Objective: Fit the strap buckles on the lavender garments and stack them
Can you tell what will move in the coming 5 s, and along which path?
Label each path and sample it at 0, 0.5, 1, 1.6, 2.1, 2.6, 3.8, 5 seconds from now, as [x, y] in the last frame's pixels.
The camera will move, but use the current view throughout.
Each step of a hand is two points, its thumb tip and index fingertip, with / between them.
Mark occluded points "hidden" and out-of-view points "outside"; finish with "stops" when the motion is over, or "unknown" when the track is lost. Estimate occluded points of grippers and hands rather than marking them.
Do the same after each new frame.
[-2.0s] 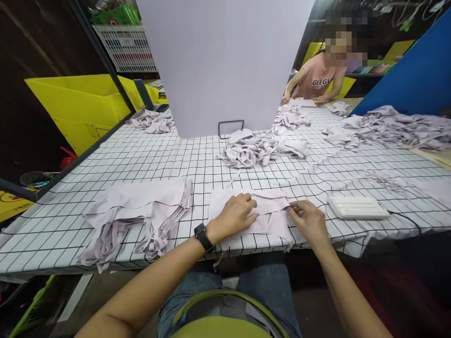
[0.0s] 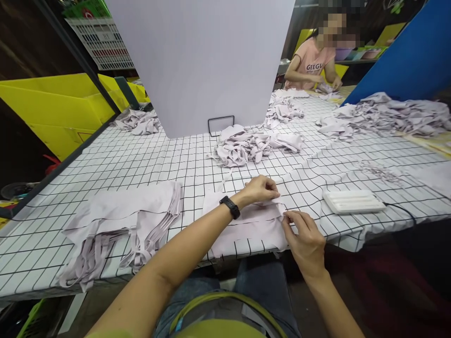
lavender strapped garment: [250, 221] [254, 219] [254, 221] [248, 228] [242, 235] [251, 258] [242, 231] [240, 220]
left hand: [279, 196]/[276, 198] [281, 189]/[273, 192] [285, 203]/[269, 202] [268, 219]/[280, 203] [251, 217]/[265, 207] [262, 262]/[268, 225] [260, 209]/[248, 225] [228, 190]/[212, 202]
right hand: [287, 216]/[281, 215] [299, 218]/[292, 216] [298, 219]/[293, 218] [285, 211]/[279, 205] [253, 216]/[257, 217] [308, 238]/[303, 244] [253, 168]/[258, 180] [278, 184]/[266, 167]

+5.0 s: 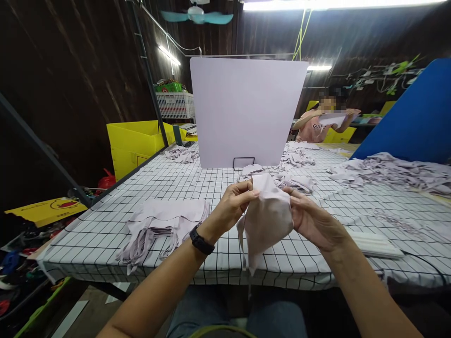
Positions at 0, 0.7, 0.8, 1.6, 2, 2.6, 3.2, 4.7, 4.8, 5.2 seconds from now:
lavender strapped garment: [266, 216] [264, 217] [263, 220] [268, 228] [268, 229] [267, 235] [289, 236] [280, 217] [279, 217] [288, 287]
left hand: [263, 192]/[251, 202] [255, 198]/[247, 205] [254, 200]/[249, 204] [262, 191]/[259, 194] [268, 199]/[259, 194] [271, 196]/[266, 199] [293, 209]/[295, 204] [228, 183]/[233, 181] [227, 185]/[232, 182] [215, 228]/[215, 219]
right hand: [289, 196]/[282, 189] [285, 194]/[282, 194] [283, 197]/[284, 188] [287, 196]/[293, 183] [296, 197]/[303, 194] [289, 202]/[295, 191] [298, 197]/[291, 191] [343, 218]/[348, 213] [350, 223]/[354, 216] [358, 260]/[361, 269]

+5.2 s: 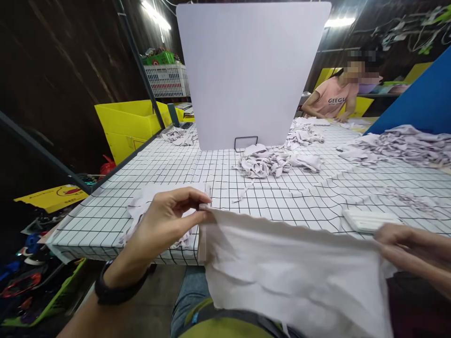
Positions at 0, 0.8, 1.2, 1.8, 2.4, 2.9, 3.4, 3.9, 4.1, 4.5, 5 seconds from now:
lavender strapped garment: [292, 272] [256, 217] [257, 218] [258, 219] [255, 220] [255, 218] [260, 216] [259, 214] [260, 213] [261, 215] [260, 217]
left hand: [212, 214]/[212, 204] [293, 237]/[293, 227] [300, 227]/[296, 214] [299, 248]/[302, 242] [298, 249]/[300, 241] [298, 247]/[304, 241] [295, 252]/[295, 255] [296, 255]/[295, 253] [294, 255]/[294, 254] [272, 229]/[275, 226] [273, 224]/[274, 228]
right hand: [372, 244]/[373, 251] [320, 228]/[316, 224] [277, 262]/[276, 260] [298, 259]/[282, 267] outside outside/[352, 333] [305, 257]/[294, 246] [301, 255]/[292, 240] [301, 255]/[288, 243] [292, 246]/[286, 244] [280, 227]/[279, 241]

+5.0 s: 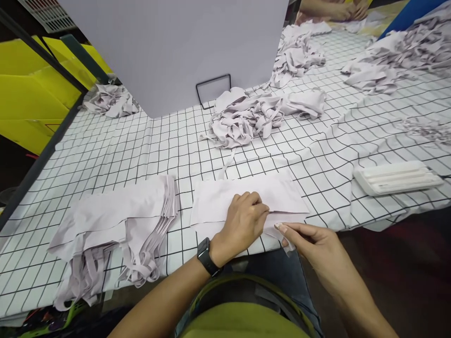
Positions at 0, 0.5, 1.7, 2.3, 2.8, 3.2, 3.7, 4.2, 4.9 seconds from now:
lavender strapped garment: [248, 207] [246, 204] [249, 203] [248, 203] [250, 209] [251, 214] [244, 232] [245, 238] [243, 227]
left hand: [266, 211]/[267, 214] [266, 211]/[265, 218] [267, 210]/[263, 220] [264, 213]/[263, 221] [216, 212]/[224, 207] [222, 239]/[222, 235] [225, 243]/[222, 234] [224, 242]/[223, 235] [234, 282]/[233, 285]
right hand: [277, 225]/[277, 238] [265, 214]/[276, 229] [264, 213]/[279, 227] [269, 207]/[280, 222] [256, 270]/[255, 270] [210, 276]/[213, 274] outside outside [233, 285]/[224, 252]

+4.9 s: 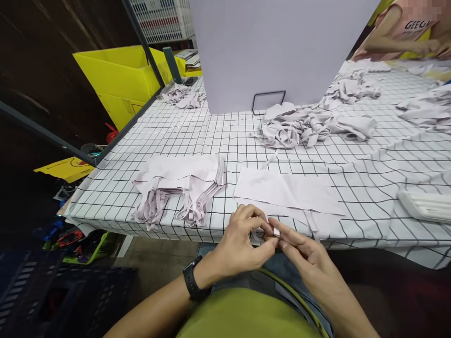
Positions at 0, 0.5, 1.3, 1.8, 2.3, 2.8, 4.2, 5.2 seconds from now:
lavender strapped garment: [289, 199] [290, 195] [288, 192] [287, 189] [288, 187] [286, 187] stops
left hand: [273, 239]/[273, 239] [269, 230]/[268, 225] [267, 224]/[265, 229] [269, 225]/[266, 225] [265, 225]/[262, 227] [272, 223]/[266, 214] [264, 194]/[266, 199] [263, 197]/[263, 203]
right hand: [276, 236]/[263, 220] [276, 234]/[265, 210] [275, 230]/[260, 213] [276, 231]/[262, 206] [275, 228]/[259, 217] [269, 220]/[262, 223] [266, 193]/[272, 211] [265, 196]/[279, 213]

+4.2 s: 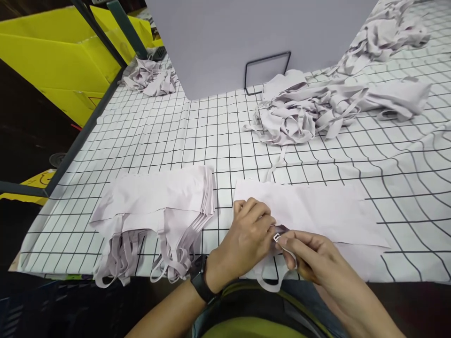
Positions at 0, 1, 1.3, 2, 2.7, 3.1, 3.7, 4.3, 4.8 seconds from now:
lavender strapped garment: [310, 223] [305, 219] [305, 220] [305, 225] [310, 225] [389, 303] [114, 335] [158, 201] [132, 204]
left hand: [272, 223]/[274, 229] [270, 228]/[271, 236] [271, 228]/[270, 237] [253, 235]/[262, 238] [240, 187]/[241, 188] [227, 204]/[232, 202] outside [112, 190]/[119, 179] [213, 183]/[223, 182]
right hand: [275, 235]/[287, 258] [274, 229]/[295, 256] [274, 231]/[295, 255] [289, 243]/[295, 267] [352, 193]/[357, 196] unknown

